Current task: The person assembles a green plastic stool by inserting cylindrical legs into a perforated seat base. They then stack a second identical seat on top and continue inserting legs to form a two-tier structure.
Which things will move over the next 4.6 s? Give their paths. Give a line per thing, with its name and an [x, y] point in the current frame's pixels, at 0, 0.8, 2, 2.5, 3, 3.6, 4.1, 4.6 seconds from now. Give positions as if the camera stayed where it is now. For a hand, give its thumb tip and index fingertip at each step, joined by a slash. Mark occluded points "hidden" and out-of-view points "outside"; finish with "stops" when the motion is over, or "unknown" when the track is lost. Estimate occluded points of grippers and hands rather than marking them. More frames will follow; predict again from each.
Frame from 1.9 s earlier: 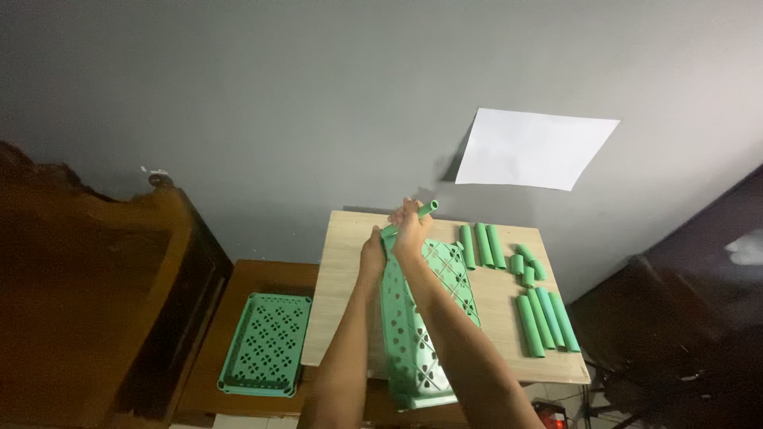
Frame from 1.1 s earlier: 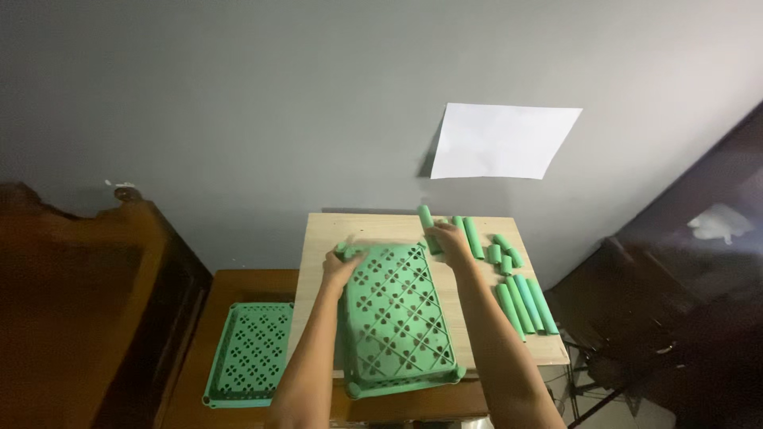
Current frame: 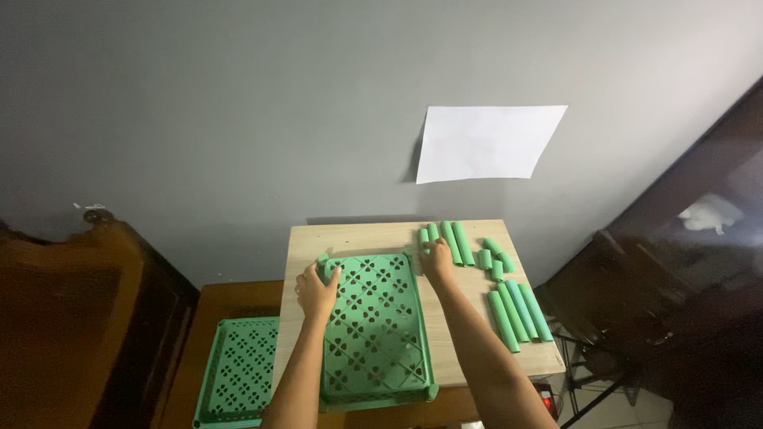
green perforated plastic tray: [374, 329] [368, 316] [356, 289] [357, 288] [373, 280] [362, 314] [339, 311] [360, 314]
left hand: [340, 272]/[314, 266] [315, 267]/[295, 276] [302, 295]/[300, 292] [312, 308]/[311, 307] [340, 302]/[325, 298] [355, 276]/[348, 259] [289, 300]/[282, 282] [313, 293]/[312, 296]
right hand: [421, 250]/[424, 242] [411, 266]/[411, 280] [408, 298]/[410, 281] [411, 299]/[410, 279] [418, 295]/[422, 265] [374, 320]/[371, 281] [388, 305]/[396, 292] [395, 297]/[408, 289]

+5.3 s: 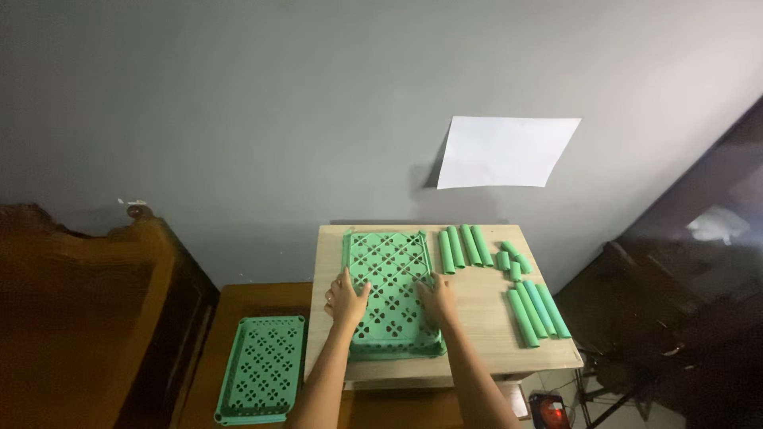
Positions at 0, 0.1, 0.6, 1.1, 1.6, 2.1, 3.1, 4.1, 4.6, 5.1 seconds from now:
long green plastic tube: [446, 251] [446, 251] [446, 251] [438, 249] [467, 232] [437, 220] [431, 218] [429, 221] [431, 211] [431, 211]
long green plastic tube: [457, 247] [457, 247] [457, 247] [457, 247] [457, 247] [457, 247] [457, 247] [457, 247] [460, 260] [470, 269]
left hand: [370, 286]/[345, 269] [370, 287]/[345, 270] [403, 273]/[391, 251] [416, 279]/[403, 252] [415, 257]/[401, 234] [432, 262]/[412, 243] [431, 260]/[414, 240] [432, 262]/[413, 240] [437, 253]/[419, 228] [440, 293]/[430, 252]
right hand: [418, 284]/[432, 272] [419, 284]/[432, 273] [442, 265]/[448, 259] [434, 267]/[445, 269] [447, 237]/[447, 242] [432, 224]/[436, 225] [427, 231]/[432, 230] [426, 243]/[431, 235] [458, 267]/[470, 259] [466, 265]/[466, 265]

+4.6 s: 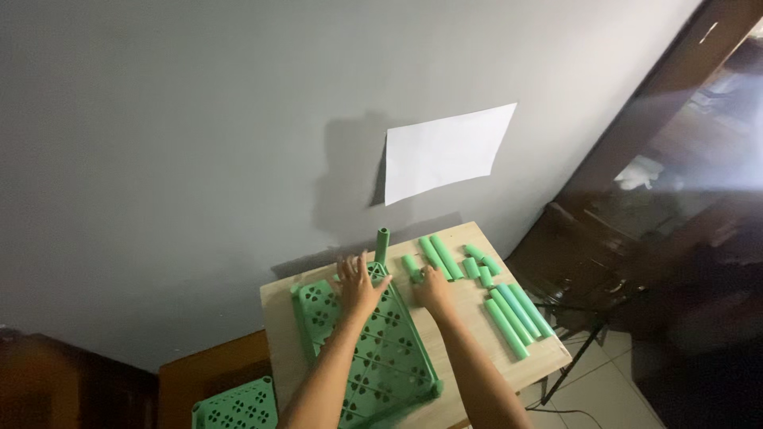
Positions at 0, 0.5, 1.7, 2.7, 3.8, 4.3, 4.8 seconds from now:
long green plastic tube: [381, 245] [381, 245] [381, 245] [381, 245] [319, 267] [293, 287] [285, 316]
long green plastic tube: [415, 274] [435, 291] [466, 382] [458, 382] [448, 302] [421, 262] [406, 246]
left hand: [390, 278]/[363, 254] [407, 328]/[384, 282] [428, 345]/[410, 315] [426, 336]/[406, 310] [399, 312]/[381, 290] [399, 306]/[360, 275] [399, 288]/[368, 263]
right hand: [415, 283]/[424, 270] [426, 285]/[425, 284] [451, 329]/[446, 354] [444, 337]/[441, 348] [423, 305]/[435, 302] [407, 292]/[411, 267] [412, 298]/[409, 279]

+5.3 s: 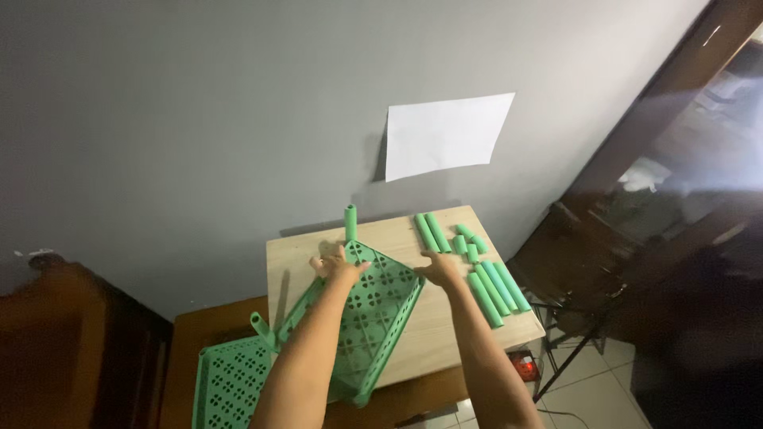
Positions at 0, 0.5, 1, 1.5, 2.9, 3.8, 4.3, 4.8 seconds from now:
green perforated plastic tray: [351, 319] [354, 320] [369, 311] [369, 311] [369, 311] [379, 319] [372, 327] [383, 312]
long green plastic tube: [262, 329] [271, 347] [307, 342] [307, 342] [307, 342] hidden hidden [360, 387]
long green plastic tube: [351, 223] [343, 225] [340, 225] [340, 225] [340, 225] [332, 236] [321, 243] [310, 248]
long green plastic tube: [427, 234] [427, 234] [428, 230] [435, 227] [425, 245] [419, 236] [409, 240] [392, 217]
left hand: [370, 265]/[338, 247] [415, 293]/[408, 258] [420, 270]/[401, 248] [419, 271]/[400, 252] [421, 271]/[402, 253] [412, 271]/[393, 246] [392, 300]/[380, 251] [394, 295]/[380, 244]
right hand: [413, 270]/[422, 251] [420, 266]/[421, 257] [425, 239]/[432, 230] [427, 230]/[434, 234] [416, 244]/[421, 243] [410, 289]/[414, 275] [403, 289]/[422, 282] [402, 258]/[401, 260]

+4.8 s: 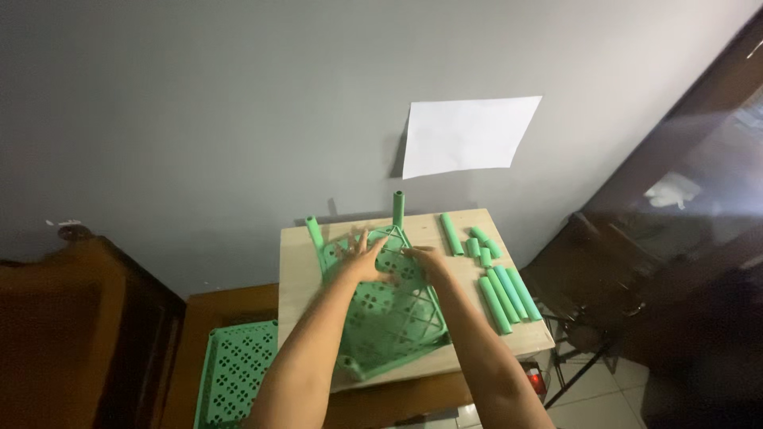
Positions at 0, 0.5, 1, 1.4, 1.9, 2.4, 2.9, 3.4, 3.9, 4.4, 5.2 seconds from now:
green perforated plastic tray: [381, 300] [375, 284] [366, 281] [361, 280] [361, 280] [361, 280] [361, 280] [361, 280] [361, 280] [367, 279] [378, 266]
long green plastic tube: [349, 367] [379, 346] [373, 347] [392, 345] [392, 345] [392, 345] [392, 345] [392, 345] [392, 345] [406, 338] [434, 312]
long green plastic tube: [315, 232] [300, 234] [289, 237] [280, 256] [280, 256] [280, 256] [280, 256] [280, 256] [280, 256] [284, 259] [299, 258]
long green plastic tube: [398, 209] [374, 198] [363, 195] [344, 198] stops
long green plastic tube: [452, 234] [452, 234] [452, 234] [447, 233] [464, 239] [455, 254] [449, 262] [449, 261] [448, 259] [452, 254] [454, 228]
left hand: [394, 285]/[385, 235] [385, 277]/[367, 231] [411, 297]/[406, 246] [412, 289]/[400, 244] [425, 286]/[414, 248] [434, 293]/[419, 259] [434, 294]/[419, 260] [431, 292]/[418, 262] [432, 282]/[414, 241] [384, 252]/[364, 229] [338, 230]/[330, 232]
right hand: [406, 250]/[405, 252] [415, 261]/[416, 249] [412, 255]/[418, 245] [447, 245]/[450, 230] [454, 232]/[453, 239] [448, 241]/[446, 243] [440, 247]/[437, 264] [440, 250]/[441, 263] [434, 261]/[449, 259] [440, 273]/[444, 268] [450, 224]/[462, 220]

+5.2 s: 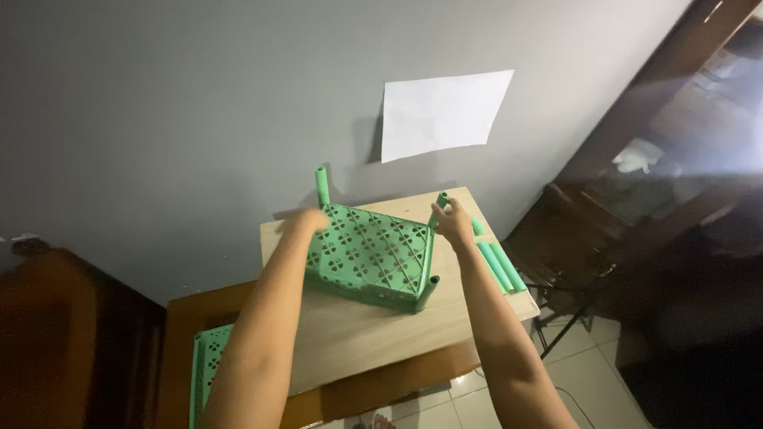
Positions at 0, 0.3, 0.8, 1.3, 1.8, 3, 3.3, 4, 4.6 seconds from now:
long green plastic tube: [427, 293] [435, 278] [456, 284] [456, 284] [456, 284] [456, 284] [456, 284] hidden hidden
long green plastic tube: [286, 255] [291, 254] [311, 295] [311, 295] [311, 295] [311, 295] [311, 295] [311, 295] hidden
long green plastic tube: [322, 186] [314, 188] [318, 209] stops
green perforated plastic tray: [217, 377] [217, 377] [217, 377] [217, 377] [217, 377] [217, 377] [217, 377] [226, 393] [238, 396]
left hand: [323, 223]/[314, 226] [327, 250]/[315, 252] [334, 230]/[324, 237] [327, 207]/[328, 219] [199, 253]/[245, 230] outside/[57, 350] [70, 392]/[121, 372] [148, 394]/[176, 390] [178, 411]/[182, 408]
right hand: [433, 207]/[444, 202] [431, 196]/[435, 186] [472, 227]/[449, 251] [498, 234]/[473, 233] [419, 215]/[391, 207] [184, 334]/[186, 327] [218, 354]/[220, 354] [249, 381]/[254, 387] [255, 391]/[262, 393]

